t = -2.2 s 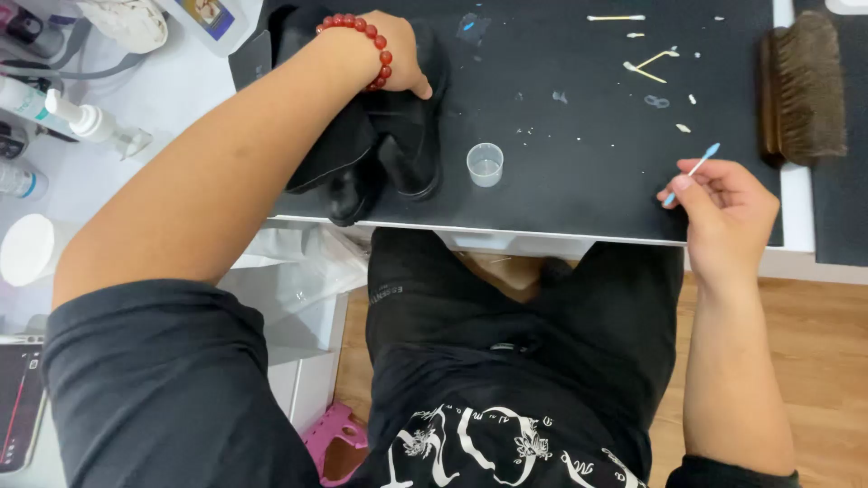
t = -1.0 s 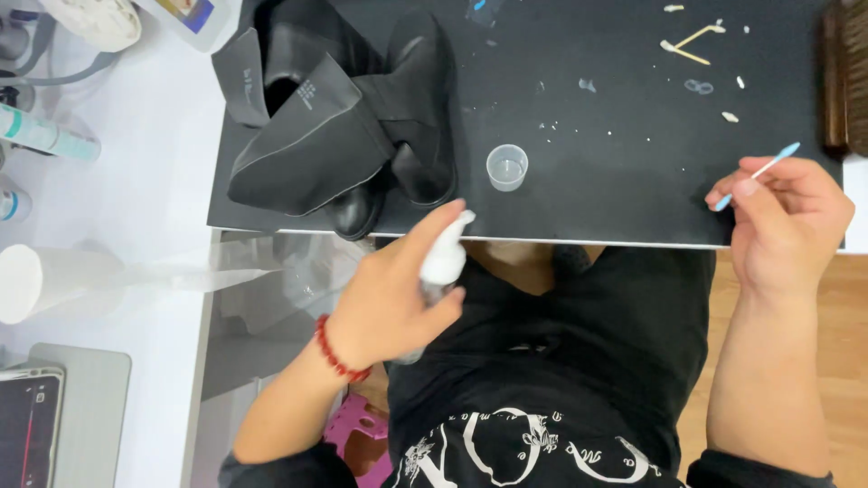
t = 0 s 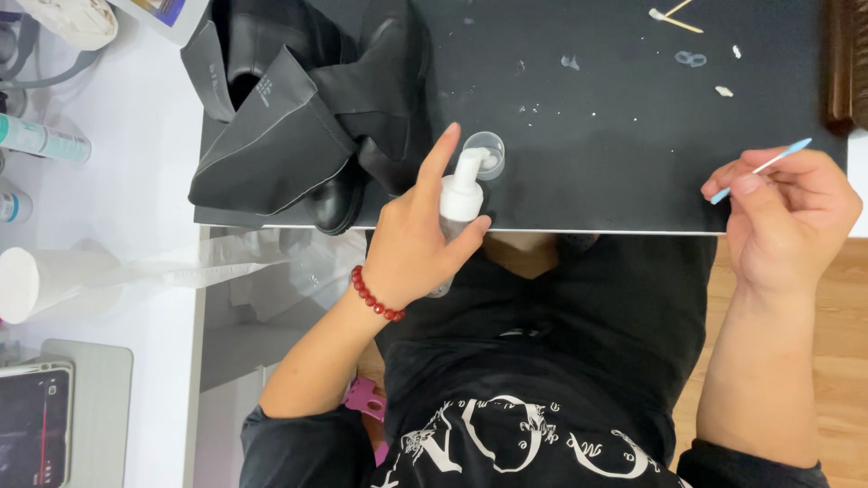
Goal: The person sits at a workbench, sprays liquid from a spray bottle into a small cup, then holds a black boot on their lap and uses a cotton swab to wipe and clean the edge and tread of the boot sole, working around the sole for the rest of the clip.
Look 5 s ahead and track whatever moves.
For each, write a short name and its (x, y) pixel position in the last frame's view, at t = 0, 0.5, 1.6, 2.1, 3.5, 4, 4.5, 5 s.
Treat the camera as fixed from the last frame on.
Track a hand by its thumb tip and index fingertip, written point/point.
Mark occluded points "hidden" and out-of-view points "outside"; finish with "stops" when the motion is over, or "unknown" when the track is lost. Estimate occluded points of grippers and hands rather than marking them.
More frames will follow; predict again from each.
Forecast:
black ankle boot: (370, 103) (370, 103) (370, 103) (370, 103) (370, 103) (370, 103) (355, 98) (377, 172)
clear pump bottle with white top: (453, 224) (43, 252) (103, 219) stops
small clear plastic cup: (484, 155) (484, 155) (524, 185) (523, 332) (520, 282) (499, 187) stops
blue-tipped cotton swab: (761, 169) (704, 192) (616, 254) (539, 362) (596, 333) (642, 318) (586, 327) (646, 334)
left hand: (480, 223)/(444, 130) (22, 231)/outside (520, 217)/(496, 160) (528, 352)/(496, 359) (524, 300)/(501, 267) (498, 221)/(457, 187) (404, 130)/(352, 120) (314, 281)/(340, 232)
right hand: (748, 173)/(752, 169) (696, 192)/(699, 192) (632, 258)/(644, 248) (545, 367)/(556, 374) (622, 336)/(618, 334) (660, 326)/(663, 326) (608, 329)/(610, 326) (657, 348)/(656, 339)

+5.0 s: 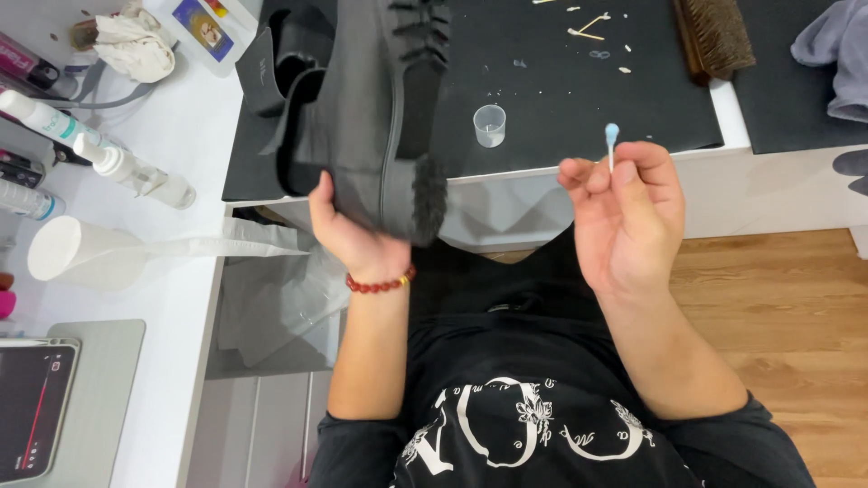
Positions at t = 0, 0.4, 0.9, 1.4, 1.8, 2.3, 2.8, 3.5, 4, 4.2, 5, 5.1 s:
black ankle boot: (380, 115) (502, 213) (456, 316) (464, 299) (461, 299) (465, 322) (468, 325) (472, 323) (476, 316) (474, 321) (489, 305) (484, 303)
blue-tipped cotton swab: (612, 157) (628, 208) (484, 262) (502, 250) (527, 288) (580, 280) (570, 291) (516, 358) (508, 359) (524, 347) (507, 357) (514, 349)
left hand: (326, 176)/(350, 139) (440, 263)/(485, 241) (450, 325)/(465, 334) (433, 330)/(435, 251) (446, 342)/(434, 251) (449, 380)/(449, 279) (450, 385)/(464, 296) (452, 391)/(463, 291) (459, 383)/(472, 296) (462, 384)/(479, 304) (480, 366)/(474, 283) (475, 362)/(470, 278)
right hand: (623, 170)/(620, 158) (631, 215)/(628, 211) (499, 265)/(493, 257) (514, 254)/(510, 245) (534, 296)/(532, 280) (582, 283)/(580, 286) (576, 289)/(575, 295) (531, 352)/(528, 344) (524, 358)/(522, 348) (534, 350)/(534, 344) (524, 356)/(520, 348) (523, 353)/(521, 346)

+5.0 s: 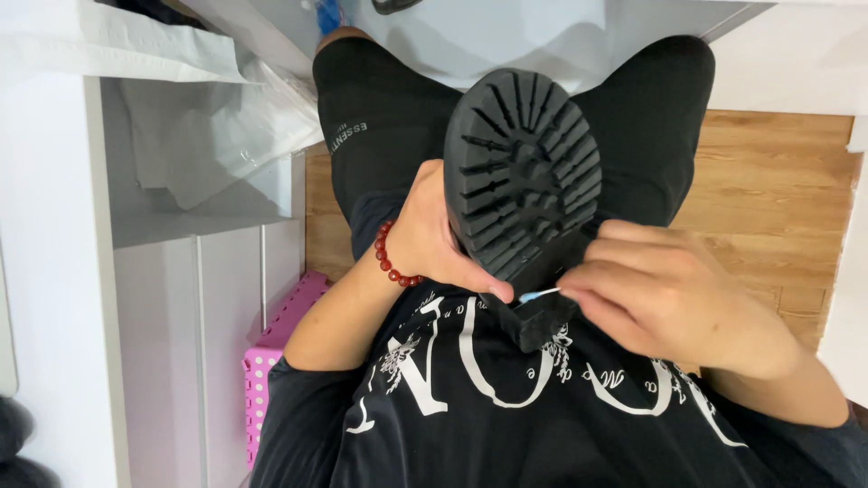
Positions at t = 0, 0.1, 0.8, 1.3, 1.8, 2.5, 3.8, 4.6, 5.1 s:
black ankle boot: (525, 210) (520, 208) (506, 207) (495, 208) (471, 213) (488, 235) (448, 176) (470, 184) (462, 188)
blue-tipped cotton swab: (549, 291) (562, 283) (572, 272) (577, 268) (631, 253) (594, 287) (586, 265) (554, 292) (561, 286)
left hand: (507, 297)/(515, 179) (504, 293)/(512, 171) (486, 290)/(491, 143) (474, 278)/(473, 137) (450, 293)/(477, 181) (486, 325)/(454, 170) (404, 202)/(424, 105) (430, 213)/(446, 115) (424, 216)/(442, 119)
right hand: (573, 292)/(573, 283) (573, 289)/(575, 281) (590, 275)/(589, 272) (593, 269)/(593, 268) (633, 253)/(635, 250) (610, 292)/(606, 284) (596, 253)/(609, 249) (587, 293)/(573, 273) (594, 297)/(572, 280)

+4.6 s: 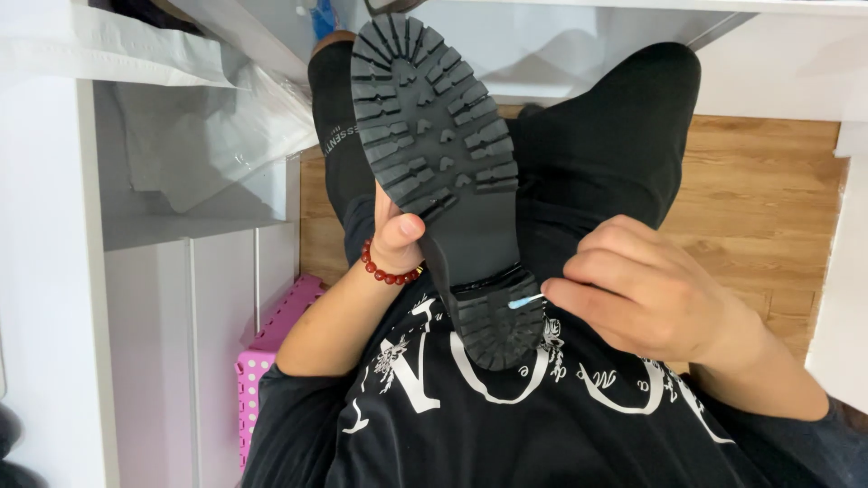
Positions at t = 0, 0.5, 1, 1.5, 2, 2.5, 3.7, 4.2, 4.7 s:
black ankle boot: (454, 192) (447, 196) (448, 188) (457, 190) (447, 185) (439, 186) (534, 156) (534, 137) (487, 202)
blue-tipped cotton swab: (537, 297) (544, 291) (535, 287) (546, 286) (557, 274) (566, 274) outside outside (644, 105)
left hand: (415, 221)/(430, 125) (410, 225)/(427, 129) (408, 210)/(428, 121) (418, 210)/(441, 120) (410, 200)/(433, 113) (394, 199)/(421, 114) (559, 198)/(596, 46) (556, 105)/(551, 53) (454, 123)/(475, 88)
right hand: (570, 297)/(554, 278) (576, 300)/(554, 285) (555, 293)/(549, 277) (557, 288)/(557, 277) (566, 262)/(574, 264) (582, 264)/(590, 264) outside outside (651, 103)/(671, 87)

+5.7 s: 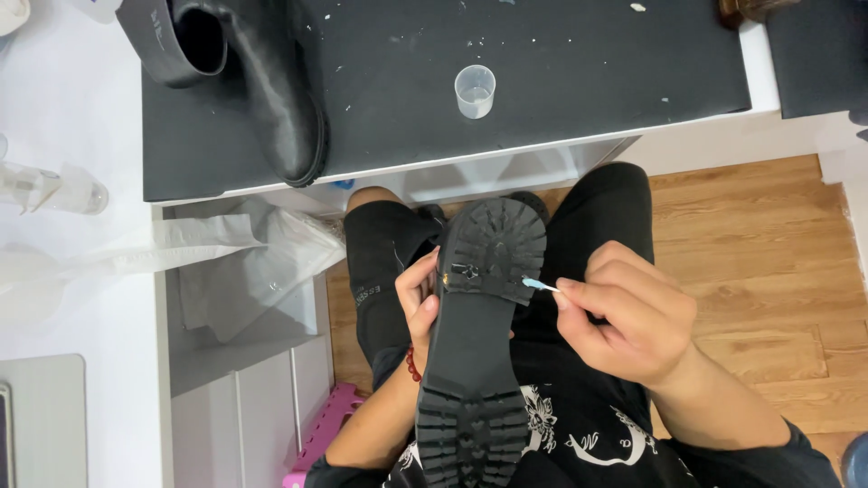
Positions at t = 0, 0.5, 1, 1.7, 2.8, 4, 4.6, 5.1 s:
black ankle boot: (475, 339) (480, 346) (480, 349) (492, 353) (481, 358) (485, 384) (482, 382) (468, 383)
blue-tipped cotton swab: (551, 287) (541, 294) (540, 300) (582, 298) (560, 315) (549, 357) (548, 355) (554, 369)
left hand: (433, 302)/(441, 256) (435, 308)/(438, 266) (441, 310)/(439, 269) (455, 312)/(455, 265) (441, 313)/(443, 269) (474, 347)/(446, 346) (478, 348)/(444, 355) (444, 365)/(411, 362)
right hand: (557, 282)/(563, 279) (551, 291)/(560, 292) (550, 293)/(557, 290) (604, 303)/(601, 298) (566, 310)/(570, 313) (577, 373)/(570, 360) (565, 354)/(571, 348) (563, 360)/(568, 359)

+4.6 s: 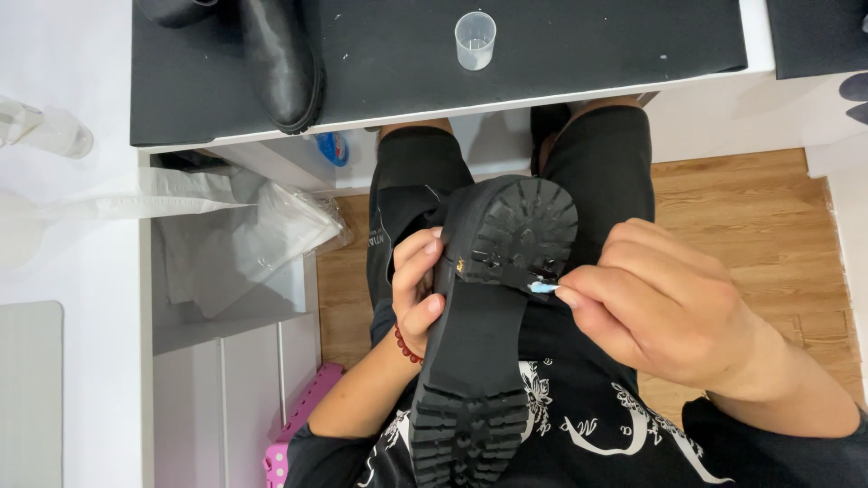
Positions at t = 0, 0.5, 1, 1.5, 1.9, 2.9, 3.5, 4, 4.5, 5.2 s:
black ankle boot: (480, 329) (465, 331) (477, 329) (475, 328) (478, 326) (487, 328) (418, 280) (455, 285) (456, 283) (458, 270)
blue-tipped cotton swab: (552, 289) (559, 300) (556, 296) (538, 286) (552, 283) (546, 281) (577, 288) (506, 367) stops
left hand: (476, 299)/(442, 297) (440, 315)/(407, 304) (452, 310)/(425, 304) (449, 309)/(427, 302) (455, 305)/(431, 301) (484, 308)/(447, 296) (426, 343)/(416, 216) (412, 320)/(441, 218) (424, 317)/(446, 232) (423, 301)/(441, 227)
right hand: (569, 290)/(577, 278) (567, 293)/(574, 287) (566, 285)/(572, 277) (548, 273)/(557, 271) (549, 276)/(556, 282) (552, 274)/(561, 271) (583, 278)/(589, 274) (513, 361)/(512, 348) (516, 347)/(517, 342) (509, 361)/(513, 347)

